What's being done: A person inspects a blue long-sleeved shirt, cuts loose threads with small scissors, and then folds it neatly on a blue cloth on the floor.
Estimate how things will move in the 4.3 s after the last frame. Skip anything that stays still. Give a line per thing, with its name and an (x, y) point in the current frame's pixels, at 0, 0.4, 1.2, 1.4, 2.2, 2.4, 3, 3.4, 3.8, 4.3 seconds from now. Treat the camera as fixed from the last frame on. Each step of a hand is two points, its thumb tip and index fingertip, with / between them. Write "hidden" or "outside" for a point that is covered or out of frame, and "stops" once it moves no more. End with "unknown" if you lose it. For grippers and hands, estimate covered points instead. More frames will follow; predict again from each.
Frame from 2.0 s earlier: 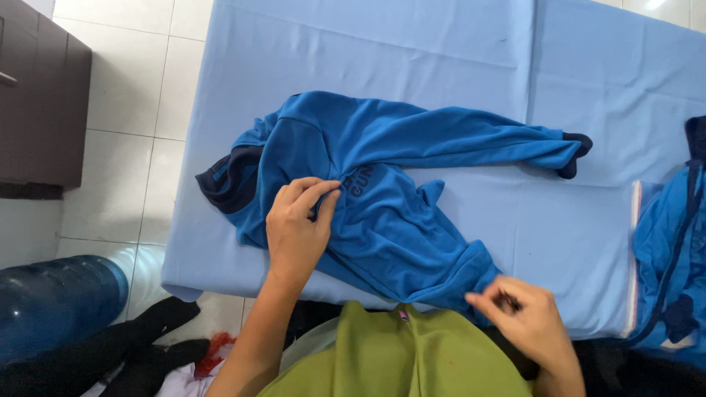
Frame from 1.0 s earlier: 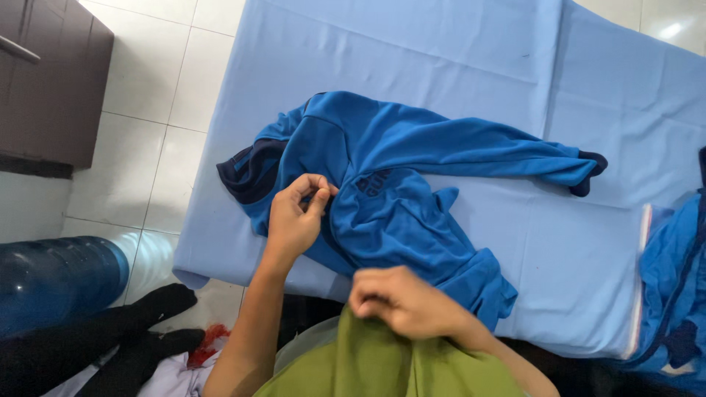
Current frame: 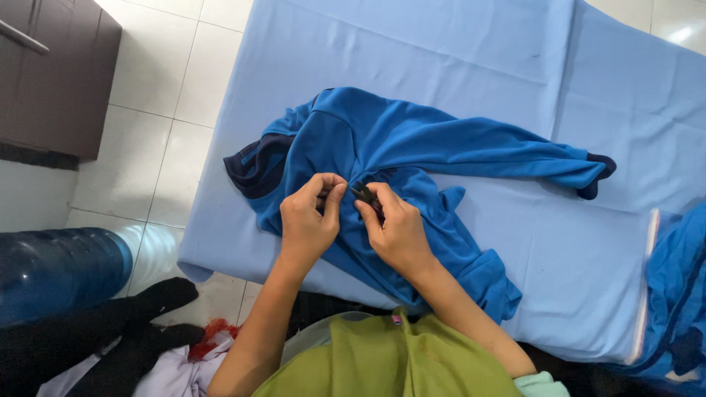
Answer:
blue long-sleeved shirt: (375, 171) (376, 172) (374, 172) (373, 171) (492, 187) (506, 181) (491, 162) (491, 156) (508, 126) (515, 125)
small black thread scissors: (365, 195) (361, 193) (390, 188) (396, 197) outside outside (608, 182) (462, 243) (622, 173) (544, 178)
left hand: (343, 190)/(346, 193) (345, 191)/(346, 198) (336, 194)/(341, 199) (320, 221)/(330, 244) (315, 177)/(316, 178) (352, 158)/(342, 132) (347, 6)/(386, 7) (380, 177)/(361, 168) (316, 126)/(314, 120) (352, 202)/(360, 185)
right hand: (359, 207)/(362, 200) (359, 204)/(364, 195) (379, 194)/(375, 190) (370, 201)/(377, 195) (704, 104)/(691, 108) outside (584, 179)/(581, 179) (444, 251)/(453, 238) (604, 175)/(598, 172) (514, 166)/(523, 163)

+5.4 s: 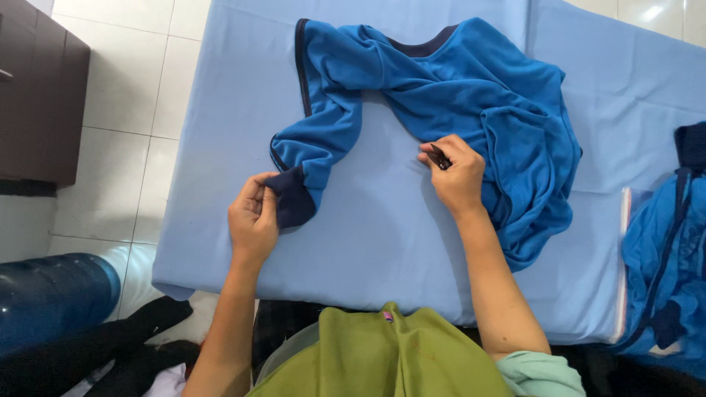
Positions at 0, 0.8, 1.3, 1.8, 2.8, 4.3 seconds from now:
blue long-sleeved shirt: (452, 105) (460, 117) (477, 119) (472, 117) (460, 180) (423, 170)
small black thread scissors: (439, 158) (503, 182) (550, 200) (579, 245) (551, 327) (593, 248)
left hand: (271, 188)/(284, 184) (296, 213)/(304, 190) (251, 172)/(245, 153) (415, 252)/(401, 200) (445, 379)/(432, 377) (319, 223)/(306, 248)
right hand: (419, 154)/(421, 157) (481, 384)/(477, 380) (519, 188)/(524, 194) (530, 243)/(536, 259) (524, 301)/(524, 311) (566, 227)/(564, 252)

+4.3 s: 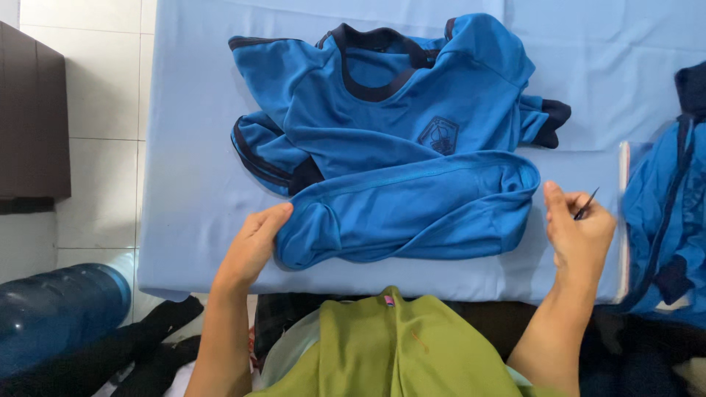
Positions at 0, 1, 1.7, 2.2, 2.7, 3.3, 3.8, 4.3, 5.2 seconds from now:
blue long-sleeved shirt: (397, 143) (401, 151) (387, 154) (387, 150) (397, 153) (401, 145) (402, 147) (417, 167) (413, 179)
small black thread scissors: (584, 207) (400, 220) (361, 231) (395, 239) (495, 230) (546, 266) (559, 274) (553, 260) (525, 80)
left hand: (291, 211)/(279, 238) (325, 221)/(326, 217) (280, 223)/(285, 235) (121, 264)/(77, 274) (318, 228)/(313, 243) (258, 190)/(263, 179) (260, 208)/(278, 198) (289, 320)/(282, 327) (315, 109)/(305, 110)
right hand: (553, 188)/(553, 214) (367, 223)/(365, 216) (341, 242)/(346, 234) (367, 237)/(368, 246) (461, 238)/(467, 235) (509, 247)/(515, 262) (513, 271)/(526, 267) (516, 251)/(526, 227) (496, 83)/(503, 84)

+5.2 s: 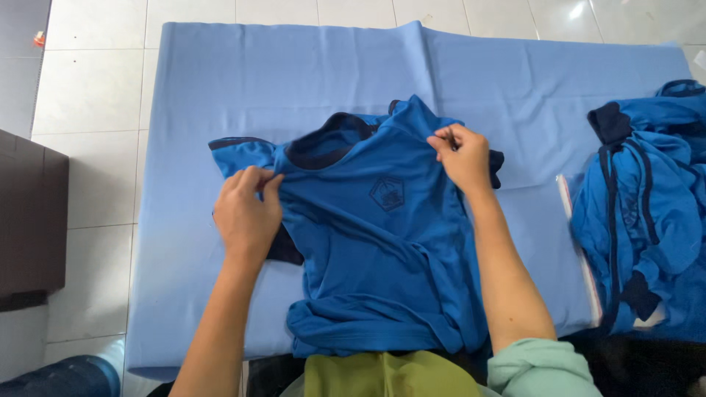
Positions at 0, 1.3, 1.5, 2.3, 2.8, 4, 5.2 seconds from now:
blue long-sleeved shirt: (375, 232) (366, 242) stops
small black thread scissors: (452, 141) (528, 264) (513, 329) (460, 259) (484, 278) (407, 273) (443, 250)
left hand: (280, 185)/(271, 187) (365, 301)/(373, 289) (351, 279)/(339, 252) (353, 278)/(348, 253) (357, 284)/(357, 267) (354, 306)/(365, 289) (313, 265)/(300, 245)
right hand: (431, 145)/(436, 146) (507, 265)/(501, 280) (488, 345)/(478, 352) (429, 263)/(436, 267) (450, 287)/(450, 274) (386, 277)/(389, 275) (421, 254)/(428, 268)

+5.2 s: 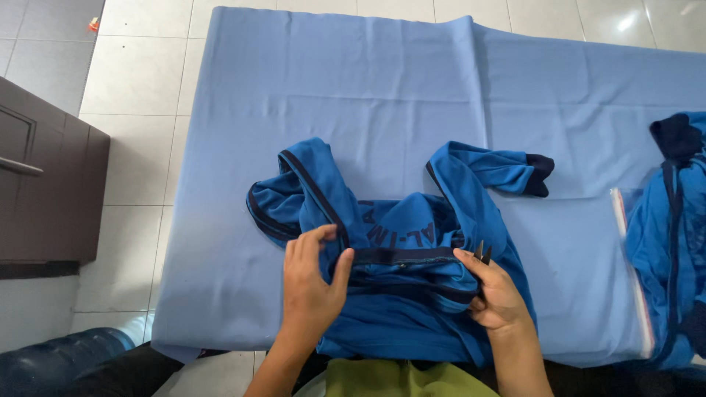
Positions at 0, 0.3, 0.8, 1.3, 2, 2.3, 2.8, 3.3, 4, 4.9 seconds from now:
small black thread scissors: (483, 256) (490, 256) (468, 293) (453, 269) (451, 285) (423, 279) (422, 281) (421, 281) (421, 283) (428, 290)
left hand: (349, 258)/(336, 237) (401, 284)/(410, 260) (386, 272)/(398, 258) (406, 289)/(413, 276) (403, 275)/(402, 273) (407, 281)/(407, 278) (407, 285)/(408, 281) stops
right hand: (459, 258)/(466, 274) (468, 259)/(479, 280) (421, 290)/(428, 275) (426, 272)/(418, 277) (431, 288)/(429, 289) (413, 293)/(413, 295) (416, 294)/(424, 305) (415, 292)/(419, 302) (415, 296)/(425, 307) (416, 301)/(423, 307)

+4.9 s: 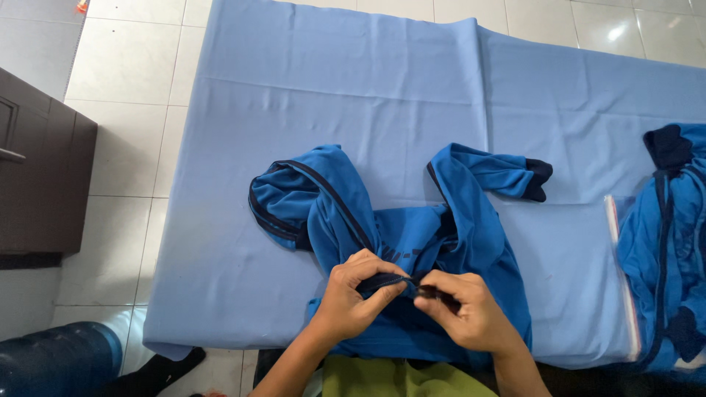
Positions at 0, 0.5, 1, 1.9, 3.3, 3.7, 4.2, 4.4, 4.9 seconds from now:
blue long-sleeved shirt: (410, 247) (397, 251) (411, 277) (422, 291) (420, 281) (416, 284) (414, 281) stops
small black thread scissors: (431, 292) (456, 299) (468, 312) (493, 307) (533, 300) (538, 300) (529, 299) (527, 299) (521, 300)
left hand: (406, 289)/(407, 286) (401, 322)/(400, 306) (411, 392)/(435, 344) (332, 211)/(327, 207) (263, 189)/(267, 191) (185, 190)/(187, 189) (279, 195)/(279, 200) (270, 194)/(275, 195) (271, 197)/(278, 199)
right hand: (420, 303)/(426, 309) (444, 299)/(449, 320) (444, 325)/(449, 328) (466, 313)/(492, 325) (501, 310)/(501, 314) (500, 304)/(501, 310) (497, 307)/(495, 310) (496, 306)/(494, 308) (489, 305)/(487, 309)

